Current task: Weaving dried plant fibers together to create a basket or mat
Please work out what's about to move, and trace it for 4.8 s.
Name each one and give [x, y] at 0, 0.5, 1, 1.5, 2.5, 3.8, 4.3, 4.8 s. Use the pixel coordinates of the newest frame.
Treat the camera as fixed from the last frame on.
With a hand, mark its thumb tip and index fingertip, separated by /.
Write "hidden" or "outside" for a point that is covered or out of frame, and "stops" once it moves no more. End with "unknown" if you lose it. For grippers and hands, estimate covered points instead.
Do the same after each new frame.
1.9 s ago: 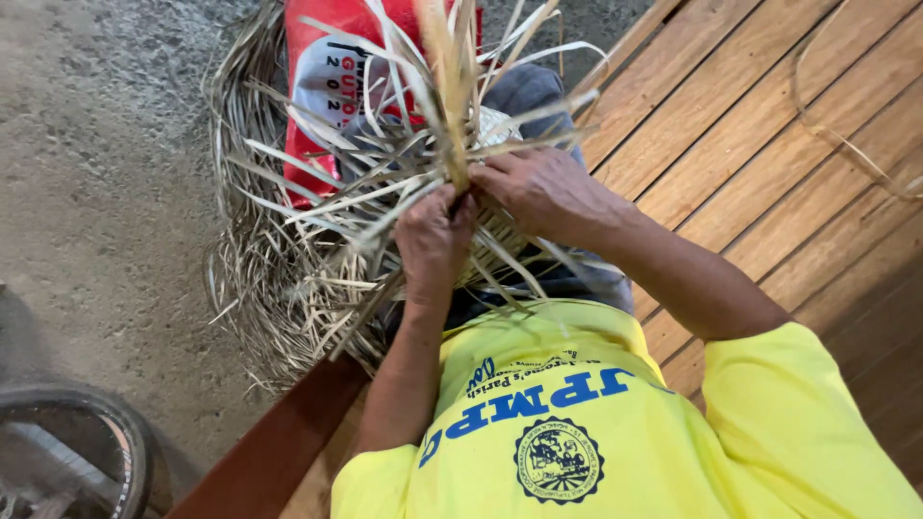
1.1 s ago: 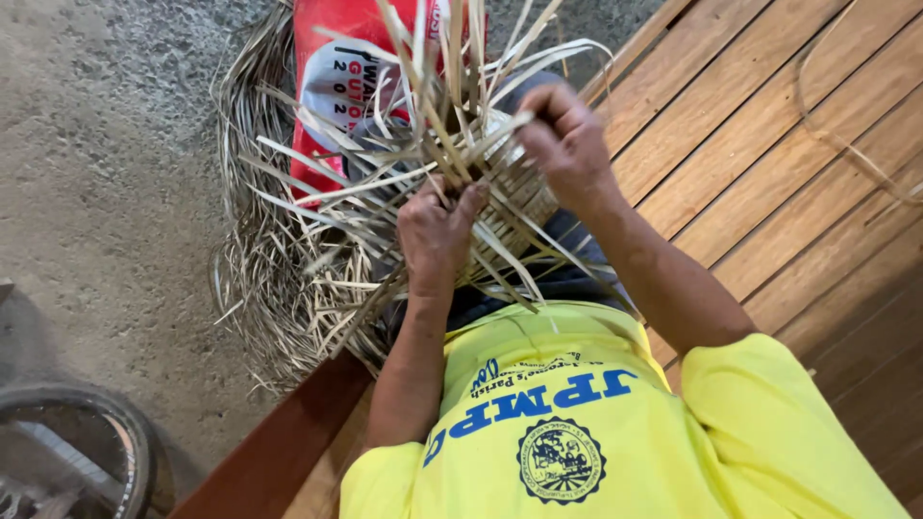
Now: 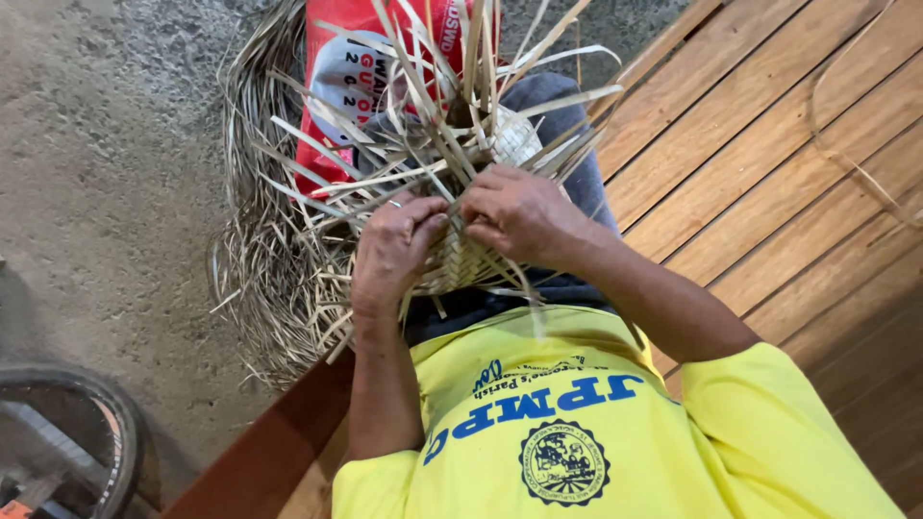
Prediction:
left hand: [446, 218]/[448, 208] [427, 207]/[446, 207] [440, 221]/[444, 216] [444, 227]/[453, 222] [455, 222]/[454, 222] [451, 217]/[455, 217] stops
right hand: [465, 230]/[472, 218] [473, 243]/[478, 239] [471, 246]/[467, 231] [448, 206]/[453, 202] [471, 216]/[465, 194] [548, 156]/[579, 164] [488, 205]/[453, 188] [463, 221]/[464, 217]

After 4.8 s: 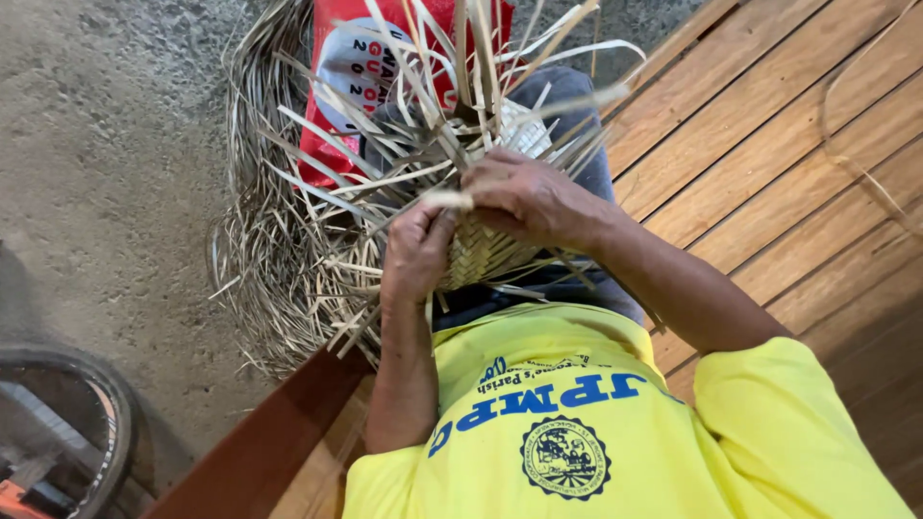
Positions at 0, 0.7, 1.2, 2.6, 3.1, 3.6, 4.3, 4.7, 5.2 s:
left hand: [456, 207]/[469, 205] [465, 212]/[468, 210] [463, 201]/[473, 206] [466, 202]/[466, 200] [477, 189]/[480, 197] [479, 197]/[486, 205] [484, 192]/[483, 206] [494, 199]/[489, 202] [494, 187]/[490, 189]
right hand: [470, 217]/[470, 212] [460, 193]/[458, 186] [503, 210]/[476, 197] [475, 185]/[468, 176] [500, 223]/[485, 218] [513, 209]/[491, 187] [478, 183]/[482, 171] [505, 200]/[527, 195] [521, 229]/[535, 235]

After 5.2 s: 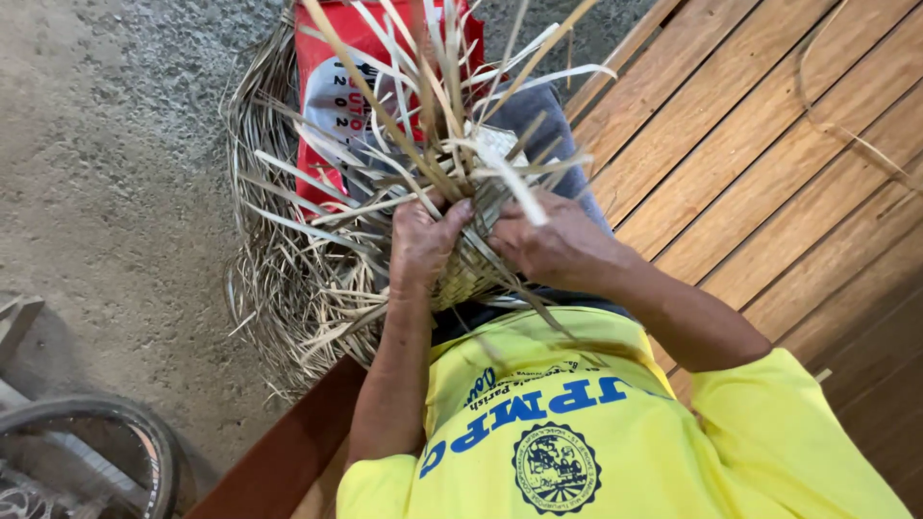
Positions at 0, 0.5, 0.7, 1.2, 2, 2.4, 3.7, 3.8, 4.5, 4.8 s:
partly woven straw basket: [461, 199] [463, 201] [466, 203] [462, 193] [470, 165] [460, 149] [478, 176] [479, 177] [469, 173] [461, 166]
left hand: [471, 206]/[468, 208] [476, 208]/[471, 218] [471, 201]/[474, 211] [479, 182]/[457, 192] [472, 197]/[460, 210] [483, 195]/[471, 187] [481, 222]/[470, 215] [480, 218]/[472, 212] [482, 216]/[472, 188] [484, 223]/[485, 210]
right hand: [505, 244]/[520, 248] [482, 200]/[473, 195] [488, 208]/[484, 208] [505, 246]/[505, 245] [474, 189]/[470, 166] [480, 186]/[476, 179] [453, 299]/[442, 304] [451, 306]/[441, 309] [407, 168]/[368, 103] [390, 150]/[373, 122]

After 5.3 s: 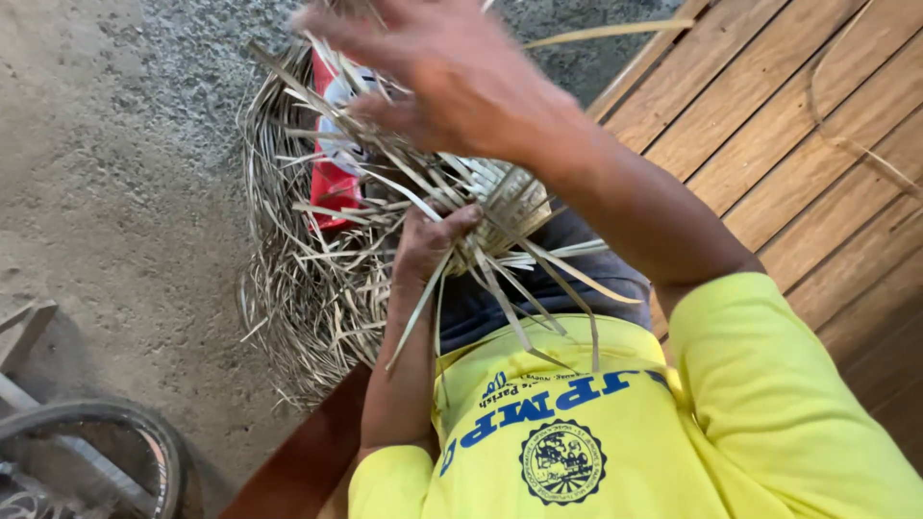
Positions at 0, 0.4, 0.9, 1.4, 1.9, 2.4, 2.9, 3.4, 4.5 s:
partly woven straw basket: [473, 185] [460, 177] stops
left hand: [474, 216]/[475, 208] [462, 230]/[454, 211] [439, 248]/[444, 242] [436, 244]/[440, 237] [447, 252]/[439, 241] [444, 239]/[441, 237] [444, 236]/[442, 236] [448, 236]/[453, 232] [448, 238]/[453, 236]
right hand: [358, 107]/[304, 18] [466, 212]/[466, 206] [456, 218]/[458, 210] [456, 242]/[435, 233] [430, 238]/[447, 225] [474, 206]/[499, 208] [449, 230]/[447, 221] [452, 221]/[463, 218] [471, 227]/[458, 215]

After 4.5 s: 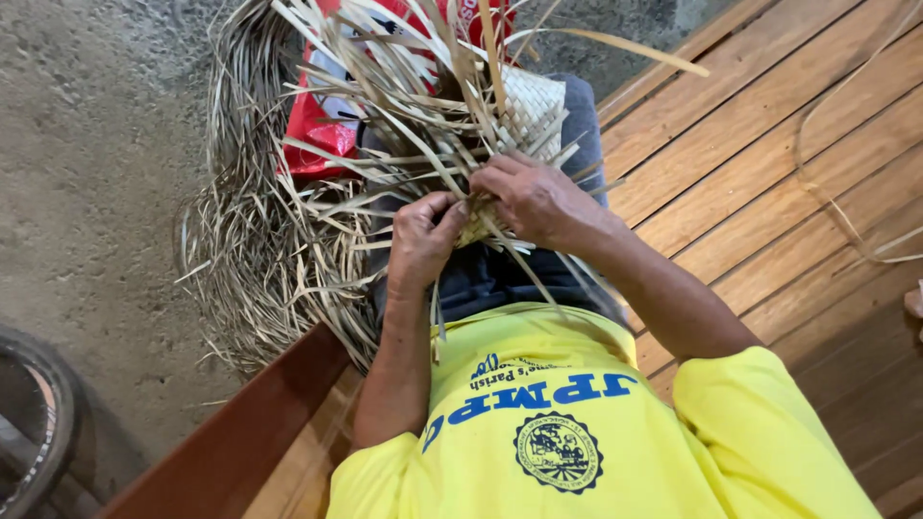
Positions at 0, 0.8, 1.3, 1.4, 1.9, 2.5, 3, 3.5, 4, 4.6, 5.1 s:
left hand: [463, 211]/[468, 210] [464, 209]/[467, 204] [463, 210]/[473, 200] [460, 206]/[472, 200] [461, 207]/[470, 200] [468, 208]/[473, 205] [479, 202]/[480, 197] [468, 204]/[475, 203] [465, 198]/[475, 197] [480, 190]/[476, 188] [473, 193]/[473, 190]
right hand: [493, 204]/[483, 188] [466, 200]/[469, 188] [481, 210]/[467, 208] [481, 217]/[466, 212] [472, 196]/[472, 190] [489, 198]/[486, 194] [494, 224]/[483, 222] [481, 196]/[487, 189] [492, 210]/[483, 211] [503, 208]/[493, 193] [511, 205]/[497, 188]

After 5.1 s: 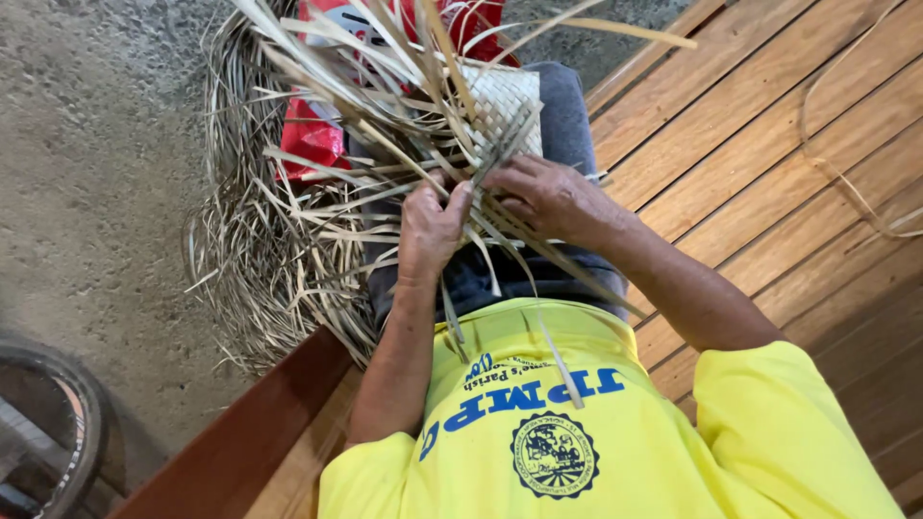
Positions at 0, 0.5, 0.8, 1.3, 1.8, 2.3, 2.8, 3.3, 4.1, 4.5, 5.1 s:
left hand: [464, 189]/[464, 185] [470, 187]/[480, 186] [465, 191]/[469, 191] [477, 197]/[474, 196] [477, 192]/[479, 192] [473, 193]/[473, 184] [473, 192]/[475, 188] [473, 180]/[472, 204] [480, 176]/[467, 175] [481, 178]/[465, 178] [469, 204]/[465, 209]
right hand: [502, 200]/[487, 183] [474, 202]/[476, 189] [469, 184]/[469, 170] [490, 197]/[509, 194] [483, 180]/[485, 168] [508, 211]/[502, 205] [488, 198]/[472, 167] [444, 269]/[456, 260] [481, 194]/[476, 174] [427, 364]/[405, 364] [469, 187]/[462, 170]

